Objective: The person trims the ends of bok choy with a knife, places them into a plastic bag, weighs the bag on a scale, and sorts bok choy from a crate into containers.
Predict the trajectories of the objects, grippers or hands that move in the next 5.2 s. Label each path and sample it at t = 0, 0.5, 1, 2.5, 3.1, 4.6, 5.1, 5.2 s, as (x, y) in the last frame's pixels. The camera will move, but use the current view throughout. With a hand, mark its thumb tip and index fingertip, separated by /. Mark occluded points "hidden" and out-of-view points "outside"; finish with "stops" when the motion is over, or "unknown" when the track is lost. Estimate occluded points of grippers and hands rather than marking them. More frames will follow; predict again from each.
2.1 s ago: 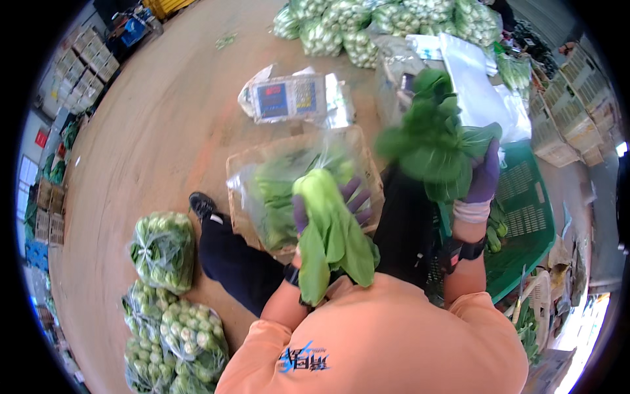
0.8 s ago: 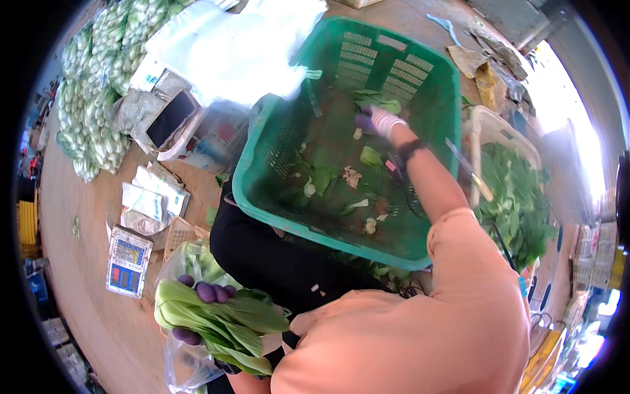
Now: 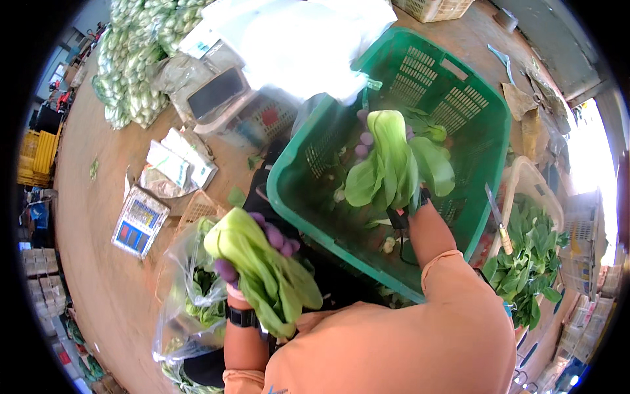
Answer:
large pale bok choy: (258, 264) (259, 266) (214, 274) (234, 250) (204, 308) (170, 346) (182, 331) (183, 329)
leafy bok choy: (392, 158) (333, 180) (232, 240) (273, 217) (176, 281) (178, 320) (178, 304) (178, 303)
plump bok choy: (431, 153) (431, 153) (431, 153) (367, 175) (237, 277) (243, 269) stops
clear plastic bag of bok choy: (197, 291) (197, 291) (197, 291) (197, 291) (197, 291) (207, 292) (200, 310) (201, 309)
left hand: (212, 268)/(260, 218) (208, 259)/(255, 203) (187, 243)/(198, 214) (215, 248)/(239, 216) (231, 320)/(205, 299) (176, 356)/(173, 336) (186, 329)/(179, 316) (194, 321)/(182, 311)
right hand: (406, 128)/(366, 117) (328, 154)/(335, 125) (408, 126)/(398, 120) (368, 185)/(376, 176) (255, 318)/(204, 267) (201, 254)/(197, 245) (189, 243)/(189, 233) (192, 242)/(194, 221)

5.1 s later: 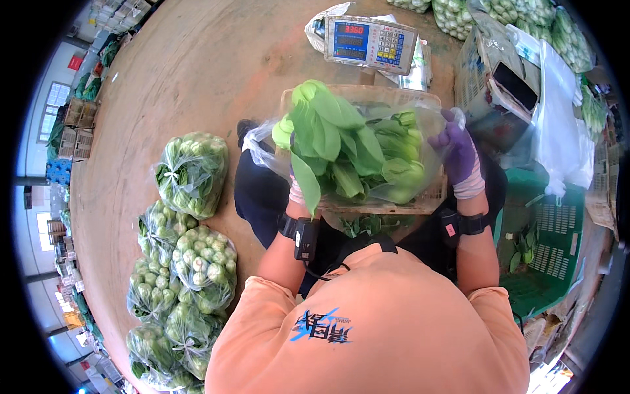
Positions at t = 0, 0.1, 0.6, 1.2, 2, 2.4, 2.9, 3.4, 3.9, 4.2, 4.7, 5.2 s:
large pale bok choy: (300, 143) (300, 143) (314, 136) (348, 129) (329, 124) (313, 138) (305, 173) (387, 135) (403, 134) (401, 139) (401, 130) hidden
leafy bok choy: (327, 123) (325, 123) (344, 114) (367, 104) (353, 107) (331, 117) (336, 177) (411, 161) (400, 155) (400, 156) (405, 153) hidden
clear plastic bag of bok choy: (369, 158) (370, 158) (370, 162) (344, 182) (344, 182) (370, 158) (383, 146) (431, 121) (421, 112) (409, 119) (390, 136) (402, 137)
left hand: (312, 148)/(318, 131) (327, 151)/(325, 132) (314, 128)/(333, 111) (336, 112)/(360, 100) (322, 118)/(348, 102) (308, 140)/(327, 124) (322, 173)/(338, 156) (403, 151)/(427, 123) (411, 136)/(413, 117) (406, 162)/(416, 128) (400, 154)/(399, 146) (390, 176)/(393, 152)
right hand: (455, 127)/(444, 116) (457, 129)/(458, 119) (362, 173)/(369, 164) (384, 212)/(397, 178) (412, 236)/(413, 222) (427, 132)/(434, 116) (463, 133)/(451, 136) (488, 137)/(472, 119) (486, 140)/(464, 128) (484, 137)/(462, 123) (479, 129)/(458, 116) (439, 139)/(430, 121)

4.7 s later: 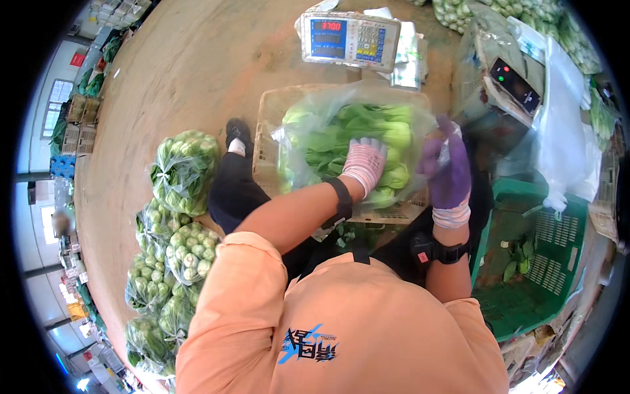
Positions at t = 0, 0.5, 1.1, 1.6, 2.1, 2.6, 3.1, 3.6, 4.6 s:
purple glove with striped cuff: hidden hidden (381, 231) (341, 158) (264, 171) (274, 166) (275, 162) (273, 162) (270, 163)
left hand: (378, 159)/(378, 150) (369, 181)/(373, 156) (355, 165)/(356, 146) (226, 147)/(224, 129) (226, 136)/(201, 132) (221, 157)/(222, 132) (217, 142)/(230, 137) (219, 143)/(230, 136) (206, 143)/(228, 154)
right hand: (456, 136)/(434, 120) (406, 150)/(401, 126) (344, 231)/(341, 177) (407, 195)/(370, 174) (490, 94)/(499, 79) (493, 96)/(503, 89) (503, 101)/(511, 91) (510, 108)/(518, 99) (494, 83)/(506, 72)

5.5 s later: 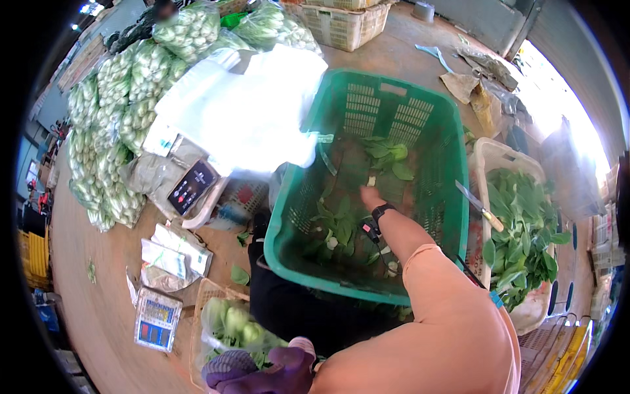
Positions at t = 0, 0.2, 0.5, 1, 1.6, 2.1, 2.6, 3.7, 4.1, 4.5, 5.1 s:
bok choy with loose outer leaves: (389, 155) (389, 155) (385, 155) (364, 145) (362, 139) (339, 164) (386, 320) (354, 352) (333, 341) (344, 335) (352, 324)
purple glove with striped cuff: (285, 367) (296, 311) (280, 309) (276, 299) (283, 302) (292, 293) (313, 306) (327, 327) (328, 329) (332, 331) (332, 326)
left hand: (222, 373)/(217, 348) (256, 320)/(254, 303) (274, 302)/(258, 300) (253, 296)/(252, 296) (231, 303)/(253, 295) (262, 278)/(256, 254) (281, 282)/(290, 264) (325, 310)/(340, 279) (317, 300)/(308, 259) (339, 307)/(321, 266) (350, 303)/(326, 265)
right hand: (354, 187)/(355, 191) (374, 172)/(382, 173) (398, 151)/(407, 156) (383, 141)/(381, 150) (358, 142)/(378, 130) (352, 162)/(364, 110) (417, 251)/(360, 200) (369, 293)/(334, 244) (342, 301)/(342, 270) (344, 300)/(348, 279) (358, 296)/(360, 281)

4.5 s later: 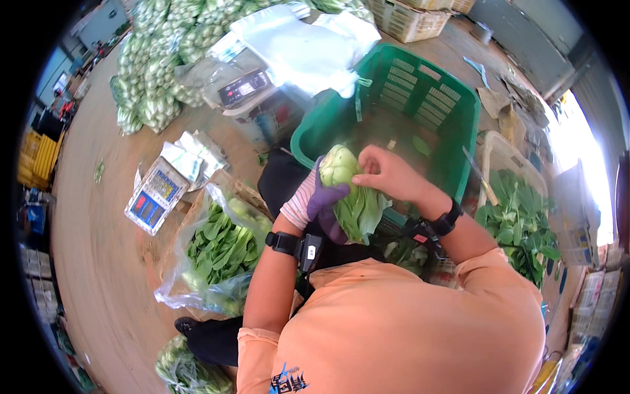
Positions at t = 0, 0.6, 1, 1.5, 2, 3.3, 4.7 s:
bok choy with loose outer leaves: (348, 187) (352, 190) (356, 199) (382, 219) (384, 243) (377, 224) (400, 241)
knife with wooden handle: (480, 177) (480, 177) (480, 177) (480, 177) (480, 177) (477, 170) (410, 204)
purple glove with striped cuff: (330, 222) (330, 219) (331, 220) (345, 232) hidden hidden hidden
single bok choy leaf: hidden (374, 203) (430, 199) hidden hidden hidden hidden
single bok choy leaf: hidden hidden hidden (406, 228) (423, 244) hidden hidden
left hand: (345, 190)/(340, 157) (355, 196)/(343, 164) (356, 211)/(351, 169) (368, 216)/(381, 177) (384, 257)/(390, 219) (384, 237)/(388, 199) (406, 271)/(401, 221)
right hand: (353, 182)/(360, 169) (364, 192)/(368, 184) (417, 177)/(406, 182) (401, 193)/(386, 169) (409, 217)/(400, 210) (467, 181)/(477, 165) (437, 213)/(439, 205)

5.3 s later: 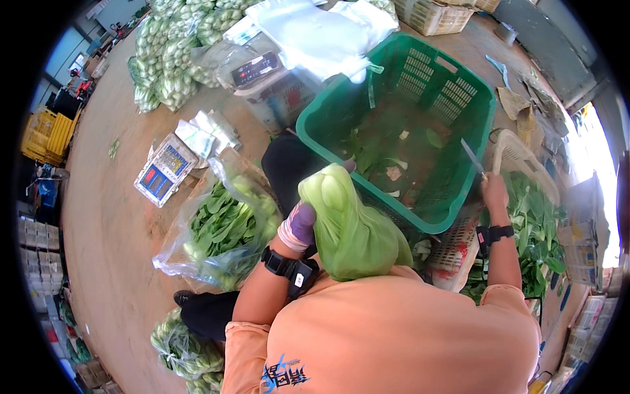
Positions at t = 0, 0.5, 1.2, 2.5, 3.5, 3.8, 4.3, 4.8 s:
bok choy with loose outer leaves: (346, 222) (370, 201) (412, 169) (210, 244) (201, 259) stops
clear plastic bag of bok choy: (222, 227) (222, 227) (222, 227) (212, 236) (220, 238) stops
purple glove with striped cuff: hidden (336, 238) (324, 257) (186, 300) (185, 309) (186, 309) (181, 310) (178, 307)
left hand: (305, 211)/(348, 169) (342, 189)/(348, 169) (324, 221)/(338, 211) (189, 283)/(172, 276) (172, 300)/(173, 276) (175, 299)/(175, 276) (168, 298)/(163, 276) (169, 296)/(161, 273)
right hand: (481, 184)/(485, 176) (375, 196)/(369, 158) (425, 143)/(376, 132) (236, 224)/(232, 234) (271, 229)/(254, 214) (269, 233)/(251, 218) (271, 226)/(260, 216) (270, 229)/(269, 225)

